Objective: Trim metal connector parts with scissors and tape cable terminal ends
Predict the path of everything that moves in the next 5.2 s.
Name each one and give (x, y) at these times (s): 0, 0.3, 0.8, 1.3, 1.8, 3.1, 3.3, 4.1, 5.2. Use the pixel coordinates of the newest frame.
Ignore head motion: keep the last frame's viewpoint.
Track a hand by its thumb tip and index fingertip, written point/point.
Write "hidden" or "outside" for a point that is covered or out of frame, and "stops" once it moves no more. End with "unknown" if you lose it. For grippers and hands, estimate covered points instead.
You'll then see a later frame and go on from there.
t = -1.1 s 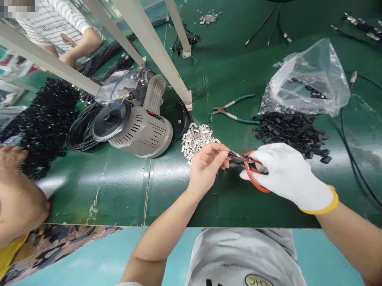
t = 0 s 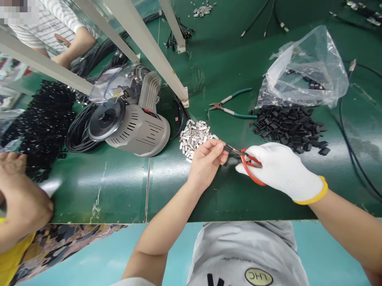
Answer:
red-handled scissors: (246, 160) (246, 163) (248, 164) (243, 159) (243, 159) (248, 163) (248, 163) (245, 158) (260, 165)
left hand: (226, 145)/(225, 147) (228, 146)/(225, 151) (228, 147)/(227, 152) (226, 146)/(222, 152) (226, 146)/(222, 152) (227, 147)/(225, 152) (227, 147)/(224, 152) (226, 146)/(222, 154) (230, 155)/(227, 154)
right hand: (241, 166)/(254, 162) (240, 169)/(254, 164) (242, 168)/(258, 169) (240, 172)/(250, 159) (245, 161)/(254, 160) (240, 168)/(257, 168) (241, 166)/(257, 165) (248, 162)/(257, 160) (250, 170)/(274, 180)

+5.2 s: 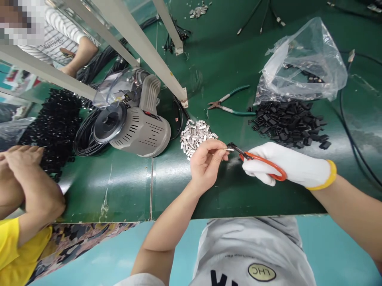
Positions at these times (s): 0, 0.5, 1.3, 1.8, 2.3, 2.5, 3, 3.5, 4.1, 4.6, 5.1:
red-handled scissors: (257, 160) (263, 142) (273, 125) (286, 119) (288, 118) (287, 118) (314, 106) (317, 104) (331, 99) outside outside
small black-sleeved metal connector: (230, 149) (206, 135) hidden hidden hidden hidden hidden hidden hidden hidden hidden
left hand: (227, 151)/(224, 150) (202, 133)/(199, 137) (200, 135)/(202, 136) (212, 132)/(210, 131) (203, 129)/(207, 128) (208, 130)/(210, 132) (211, 129)/(212, 131) (227, 126)/(229, 129) (265, 133)/(265, 136) (306, 65)/(308, 71) unknown
right hand: (247, 165)/(271, 174) (253, 148)/(270, 150) (277, 131)/(275, 122) (287, 125)/(284, 120) (287, 126)/(286, 120) (288, 127)/(286, 120) (303, 115)/(307, 97) (312, 112)/(310, 96) (325, 105)/(322, 91) outside outside

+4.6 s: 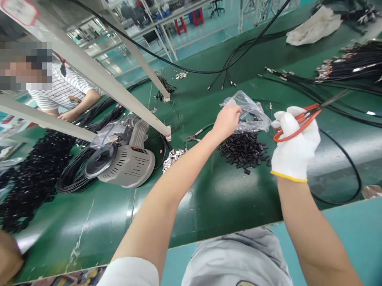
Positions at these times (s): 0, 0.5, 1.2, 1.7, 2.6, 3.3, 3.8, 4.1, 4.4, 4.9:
red-handled scissors: (307, 116) (285, 120) (213, 167) (210, 171) (209, 171) (208, 174) (208, 173) (209, 175) (211, 177) (212, 177)
small black-sleeved metal connector: hidden hidden (198, 172) (188, 169) (189, 170) (190, 172) (192, 171) stops
right hand: (283, 116)/(287, 110) (266, 120)/(271, 115) (206, 173)/(207, 166) (206, 175)/(211, 171) (210, 175)/(212, 170) (206, 178)/(212, 174) (207, 178)/(212, 174) (207, 178)/(214, 175) (206, 178)/(216, 175) (207, 180)/(219, 174)

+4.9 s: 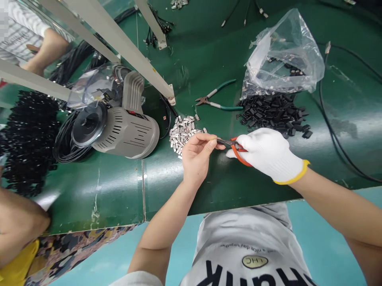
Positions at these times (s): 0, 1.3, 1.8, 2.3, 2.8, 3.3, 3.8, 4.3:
right hand: (231, 152)/(244, 146) (230, 156)/(241, 145) (229, 158)/(241, 147) (229, 158)/(242, 151) (228, 159)/(246, 154) (230, 161)/(244, 152) (233, 157)/(248, 154) (232, 157)/(248, 154)

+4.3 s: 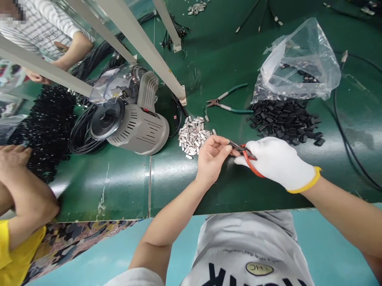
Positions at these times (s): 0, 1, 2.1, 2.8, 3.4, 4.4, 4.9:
red-handled scissors: (247, 156) (248, 156) (253, 157) (259, 153) (345, 104) (381, 100) outside
small black-sleeved metal connector: (233, 145) (235, 147) (240, 149) (245, 154) hidden hidden hidden
left hand: (234, 146)/(228, 145) (237, 149)/(230, 148) (241, 152)/(232, 150) (243, 155)/(238, 153) (247, 129)/(249, 130) (220, 42)/(223, 42) (234, 70)/(239, 71)
right hand: (241, 159)/(257, 157) (240, 161)/(257, 155) (241, 163)/(262, 161) (244, 158)/(253, 154) (302, 117)/(307, 108) unknown

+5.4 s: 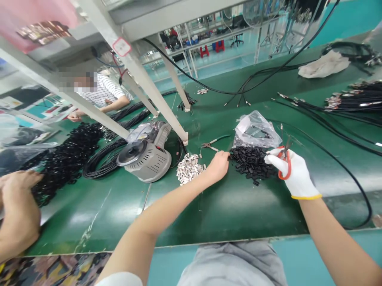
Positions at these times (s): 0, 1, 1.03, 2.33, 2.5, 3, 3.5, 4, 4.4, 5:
red-handled scissors: (285, 157) (221, 175) (220, 176) (220, 181) (220, 181) (224, 177) (219, 185) (223, 191) stops
small black-sleeved metal connector: hidden (199, 173) (200, 173) (200, 175) (201, 175) (198, 174) (201, 179) (204, 183) stops
left hand: (224, 160)/(229, 157) (198, 175)/(197, 173) (199, 175)/(198, 172) (199, 177)/(201, 174) (200, 177)/(201, 174) (198, 176)/(199, 175) (202, 181)/(202, 176) stops
right hand: (267, 158)/(269, 155) (211, 179)/(217, 174) (211, 180)/(215, 174) (219, 182)/(229, 183) (219, 183)/(229, 183) (220, 181)/(231, 182) (217, 187)/(226, 186) (221, 192)/(233, 191) (219, 192)/(231, 189) (221, 189)/(231, 192)

